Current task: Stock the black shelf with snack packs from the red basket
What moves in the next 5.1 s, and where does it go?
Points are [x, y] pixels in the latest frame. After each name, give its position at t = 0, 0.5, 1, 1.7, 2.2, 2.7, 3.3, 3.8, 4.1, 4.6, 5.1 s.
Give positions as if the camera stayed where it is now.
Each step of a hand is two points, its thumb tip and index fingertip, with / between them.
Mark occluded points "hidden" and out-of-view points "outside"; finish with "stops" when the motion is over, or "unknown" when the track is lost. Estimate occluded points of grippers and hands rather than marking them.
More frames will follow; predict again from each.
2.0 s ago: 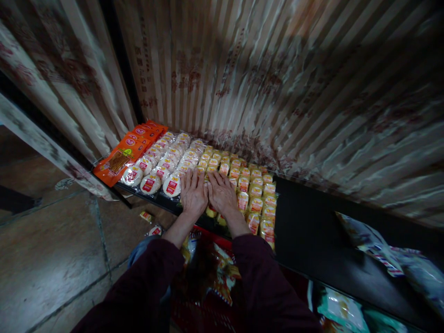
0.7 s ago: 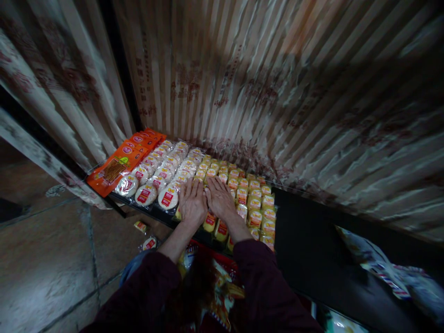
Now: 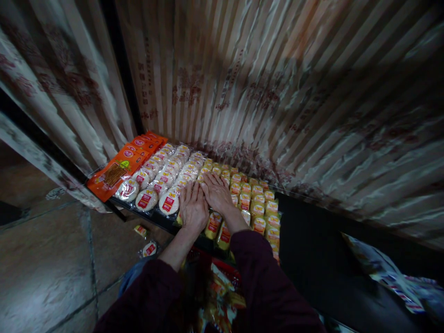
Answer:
left hand: [203, 199]/[203, 186] [203, 199]/[203, 187] [214, 206]/[213, 192] [252, 271]/[260, 247] [254, 269]/[265, 248] [254, 267]/[264, 245] [260, 285]/[266, 258] [272, 286]/[274, 259] [272, 283]/[274, 256] [278, 283]/[282, 256] [269, 277]/[277, 252]
right hand: [204, 183]/[203, 175] [202, 184]/[201, 178] [278, 228]/[284, 212] [264, 255]/[275, 237] [263, 254]/[278, 237] [266, 254]/[280, 237] [299, 259]/[290, 240] [303, 240]/[289, 223] [291, 230]/[279, 217] [296, 231]/[284, 219] [289, 226]/[279, 215]

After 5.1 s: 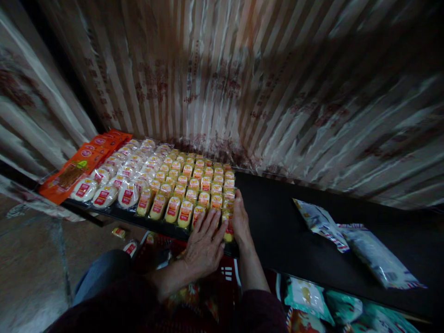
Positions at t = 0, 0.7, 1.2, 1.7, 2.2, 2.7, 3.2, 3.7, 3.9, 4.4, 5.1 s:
left hand: [224, 245]/[228, 221] [213, 238]/[218, 215] [207, 254]/[208, 224] [195, 241]/[199, 216] [200, 241]/[204, 219] [198, 234]/[206, 215] [203, 237]/[205, 214] [201, 234]/[201, 211] [201, 234]/[200, 211] [210, 269]/[222, 247] [159, 264]/[156, 242]
right hand: [240, 197]/[238, 191] [245, 204]/[242, 196] [238, 213]/[238, 197] [229, 224]/[234, 206] [223, 220]/[231, 206] [221, 218]/[231, 204] [223, 219]/[235, 205] [225, 218]/[235, 206] [224, 218]/[234, 205] [235, 226]/[241, 212] [172, 285]/[177, 262]

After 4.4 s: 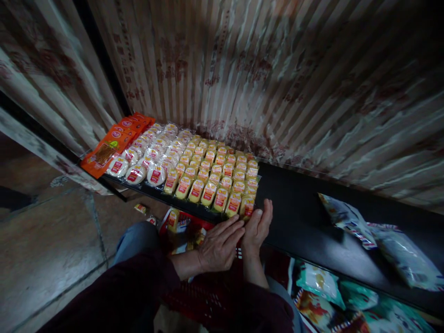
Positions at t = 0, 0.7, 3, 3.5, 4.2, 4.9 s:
yellow wrapped snack cake with red label: hidden hidden [181, 242] [186, 249] [193, 260] [195, 261]
left hand: [232, 246]/[245, 229] [182, 237]/[179, 219] [177, 250]/[177, 241] unknown
right hand: [260, 212]/[265, 200] [195, 255]/[198, 237] unknown

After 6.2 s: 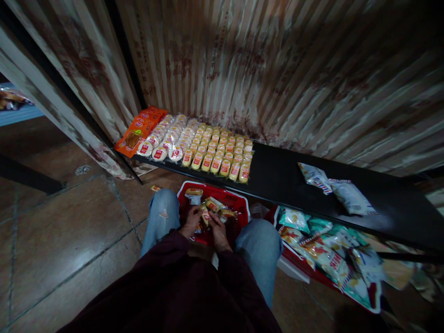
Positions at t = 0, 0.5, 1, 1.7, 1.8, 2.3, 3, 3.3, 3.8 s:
right hand: [209, 219]/[210, 213] [220, 214]/[218, 212] [224, 212]/[220, 209] [220, 214]/[220, 210] [220, 215]/[220, 211] [219, 216]/[220, 211] [214, 218]/[215, 212] [211, 219]/[214, 213] [209, 219]/[210, 220]

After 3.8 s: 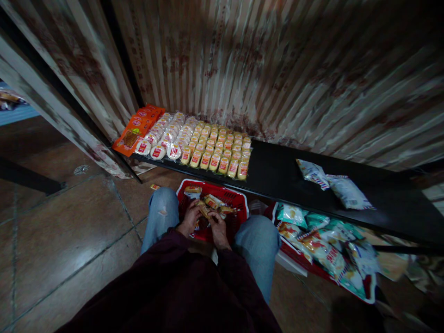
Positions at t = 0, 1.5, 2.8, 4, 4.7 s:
yellow wrapped snack cake with red label: [204, 210] [214, 194] [215, 167] [217, 163] [217, 163]
left hand: [202, 206]/[200, 200] [211, 199]/[210, 191] [210, 172]/[212, 161] [216, 173]/[222, 163] [217, 171]/[223, 160]
right hand: [208, 216]/[209, 217] [215, 200]/[217, 195] [216, 174]/[220, 167] [229, 166]/[238, 157] [228, 166]/[237, 157]

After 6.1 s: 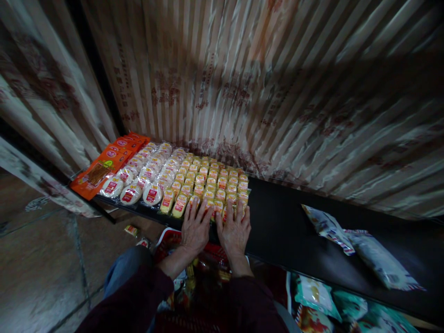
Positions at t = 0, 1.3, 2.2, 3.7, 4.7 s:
yellow wrapped snack cake with red label: hidden hidden [198, 267] [205, 275] [197, 293]
left hand: [208, 221]/[214, 208] [215, 255]/[225, 246] [193, 286]/[199, 279] [197, 268]/[197, 260] [193, 305]/[188, 306]
right hand: [220, 214]/[230, 201] [210, 271]/[217, 252] [193, 290]/[188, 281] [221, 266]/[210, 260] [203, 302]/[202, 281]

